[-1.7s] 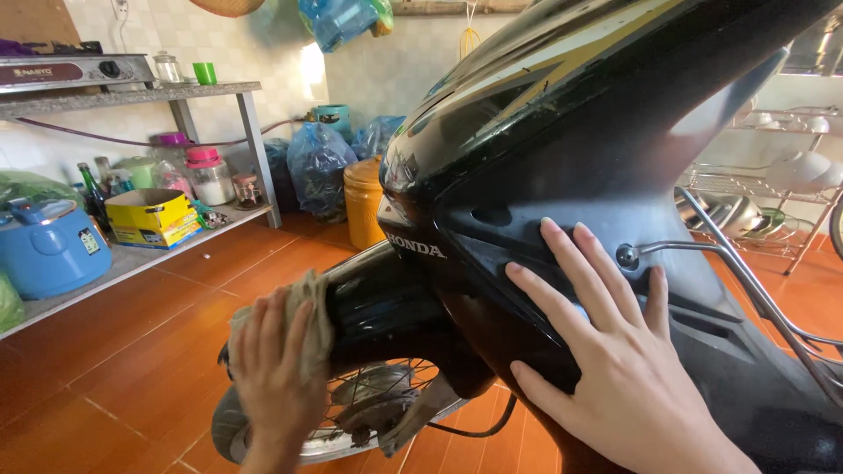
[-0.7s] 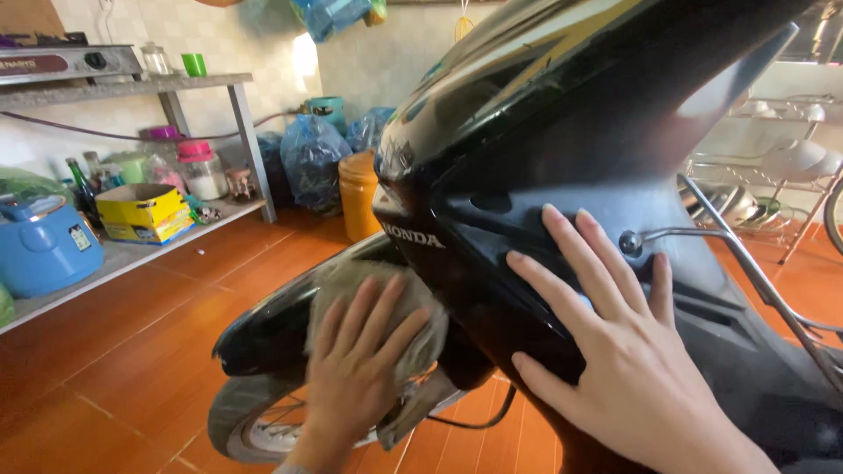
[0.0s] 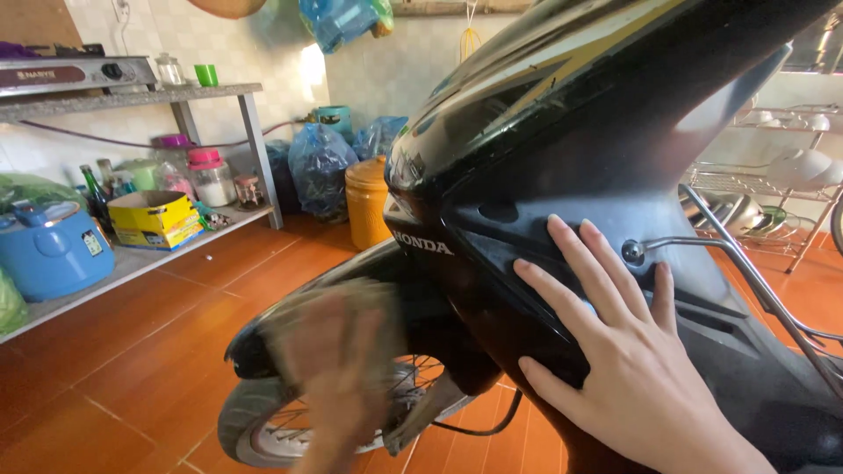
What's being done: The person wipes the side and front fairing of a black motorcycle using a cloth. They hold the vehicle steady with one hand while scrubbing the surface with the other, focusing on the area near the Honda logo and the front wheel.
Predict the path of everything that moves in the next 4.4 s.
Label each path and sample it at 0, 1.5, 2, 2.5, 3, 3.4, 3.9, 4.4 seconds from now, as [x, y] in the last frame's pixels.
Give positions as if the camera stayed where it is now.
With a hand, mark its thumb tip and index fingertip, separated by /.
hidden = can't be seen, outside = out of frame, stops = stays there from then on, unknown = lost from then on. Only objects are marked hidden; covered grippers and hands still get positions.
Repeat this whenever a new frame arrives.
grey-beige cleaning cloth: [333, 329] [311, 291] [291, 286] [290, 295] [276, 313] [278, 330] [347, 338] [410, 328]
left hand: [383, 359]/[378, 315] [311, 298]/[328, 264] [299, 294]/[307, 294] [301, 300]/[311, 278] [304, 295]/[306, 292] [297, 342]/[292, 299] [407, 371]/[405, 324] [460, 386]/[460, 328]

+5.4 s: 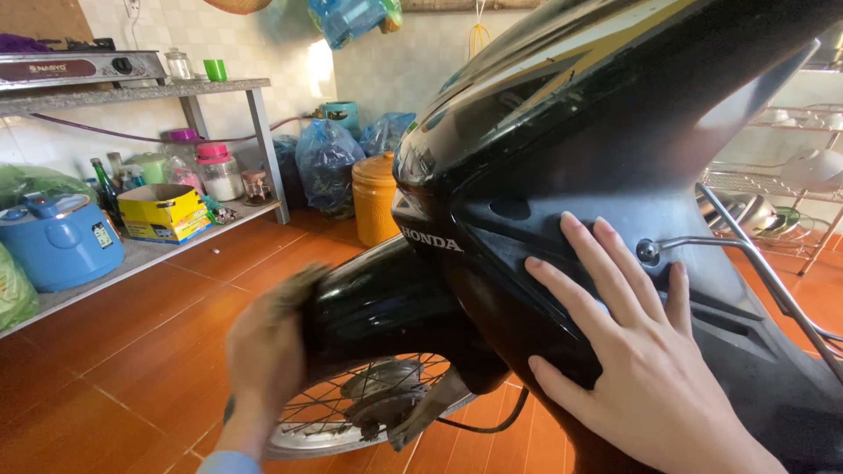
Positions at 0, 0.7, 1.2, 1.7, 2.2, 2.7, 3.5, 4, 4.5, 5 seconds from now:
grey-beige cleaning cloth: [292, 296] [369, 309] [317, 352] [285, 348] [287, 326] [316, 298] [279, 288] [281, 280] [295, 280] [326, 283]
left hand: [289, 307]/[302, 294] [384, 360]/[409, 308] [343, 381]/[359, 337] [339, 375]/[324, 336] [326, 328]/[324, 281] [336, 300]/[346, 252] [288, 287]/[297, 291] [296, 281]/[323, 281] [313, 273]/[332, 268] [347, 287]/[353, 247]

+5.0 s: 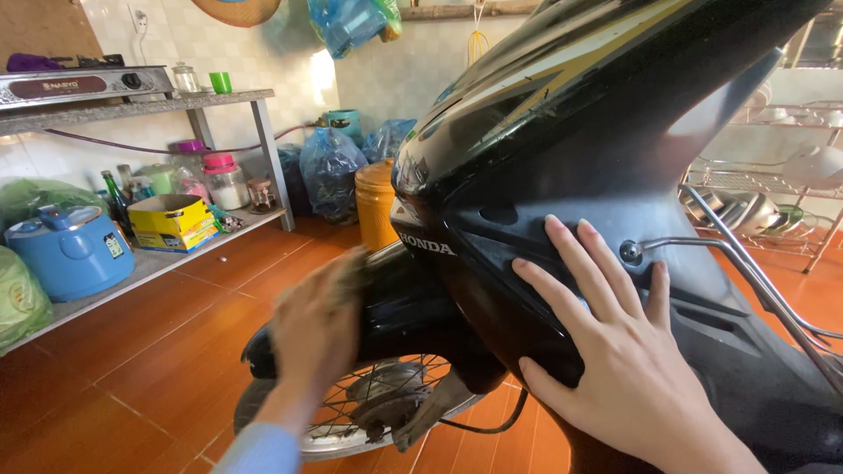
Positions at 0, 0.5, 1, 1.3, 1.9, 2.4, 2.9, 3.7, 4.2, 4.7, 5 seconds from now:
grey-beige cleaning cloth: [335, 287] [356, 291] [378, 299] [306, 346] [319, 320] [309, 307] [330, 311] [298, 296] [307, 305] [341, 288] [296, 298]
left hand: [354, 290]/[359, 252] [386, 321]/[386, 263] [405, 341]/[418, 289] [330, 397]/[351, 348] [347, 336]/[352, 288] [332, 304]/[338, 267] [364, 335]/[369, 284] [321, 297]/[328, 282] [326, 290]/[331, 270] [362, 289]/[361, 253] [320, 296]/[324, 276]

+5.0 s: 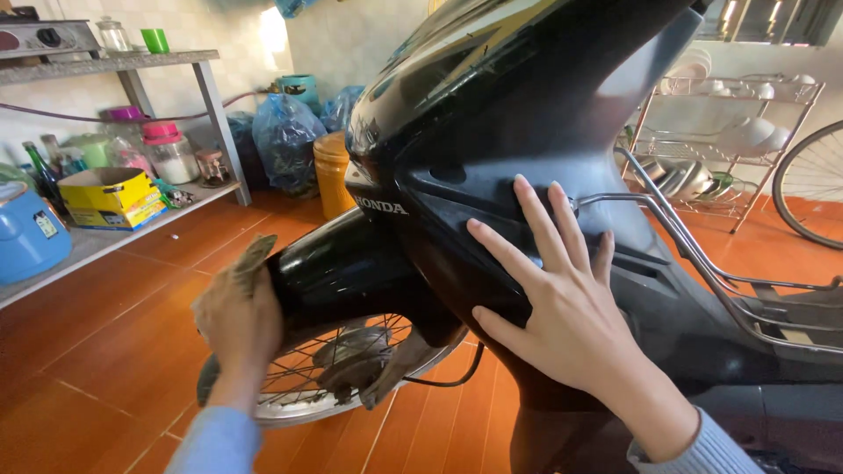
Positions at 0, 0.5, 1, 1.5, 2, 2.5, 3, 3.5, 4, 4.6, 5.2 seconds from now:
grey-beige cleaning cloth: [248, 269] [266, 275] [308, 257] [305, 257] [305, 253] [291, 266] [277, 314] [283, 312] [298, 304] [319, 312] [294, 308]
left hand: [273, 265]/[277, 247] [286, 260]/[293, 235] [327, 268]/[328, 233] [329, 279]/[325, 229] [315, 266]/[320, 224] [307, 285]/[313, 240] [310, 346]/[323, 299] [323, 335]/[329, 294] [342, 333]/[349, 286] [349, 349]/[363, 306] [334, 324]/[339, 287]
right hand: [478, 319]/[471, 230] [485, 317]/[487, 213] [489, 320]/[489, 220] stops

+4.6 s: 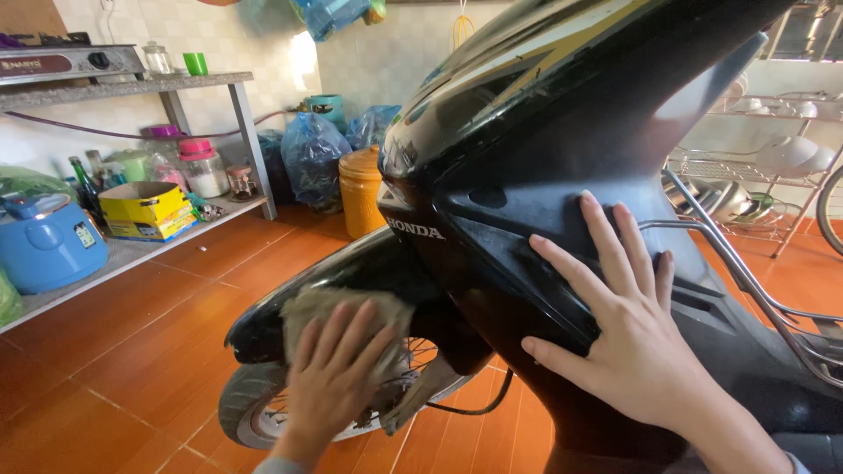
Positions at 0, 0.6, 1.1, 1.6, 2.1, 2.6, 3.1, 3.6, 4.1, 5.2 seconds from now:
grey-beige cleaning cloth: [346, 329] [322, 325] [304, 308] [340, 290] [319, 287] [357, 275] [319, 284] [263, 298] [245, 301] [343, 278]
left hand: [376, 369]/[392, 325] [362, 343]/[368, 304] [345, 329]/[344, 284] [372, 306]/[370, 261] [347, 293]/[347, 261] [374, 309]/[381, 259] [328, 293]/[341, 253] [272, 301]/[285, 288] [254, 295]/[267, 291] [365, 300]/[364, 249]

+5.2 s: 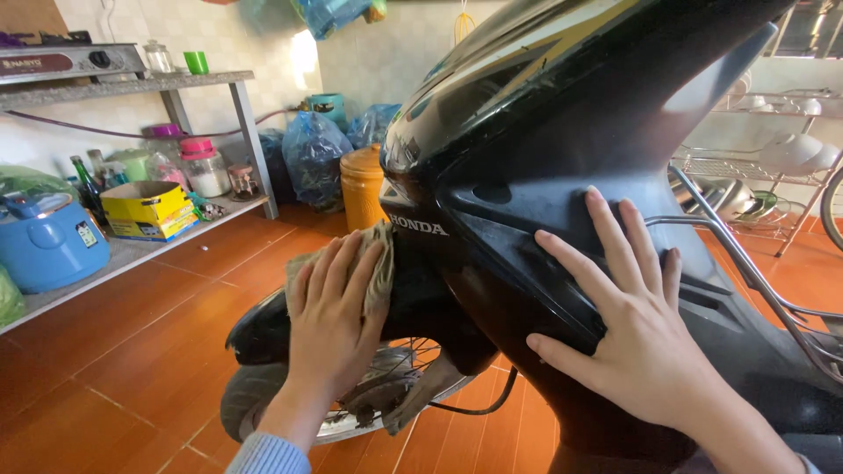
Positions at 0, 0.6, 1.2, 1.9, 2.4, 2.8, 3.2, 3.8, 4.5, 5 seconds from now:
grey-beige cleaning cloth: [345, 270] [277, 315] [349, 270] [292, 326] [331, 299] [325, 300] [314, 317] [358, 295] [287, 290] [324, 272]
left hand: [367, 292]/[367, 241] [323, 335]/[312, 293] [368, 305]/[371, 250] [340, 353]/[333, 309] [382, 330]/[378, 281] [380, 334]/[369, 281] [374, 339]/[358, 298] [389, 343]/[397, 290] [319, 293]/[313, 253] [342, 281]/[344, 244]

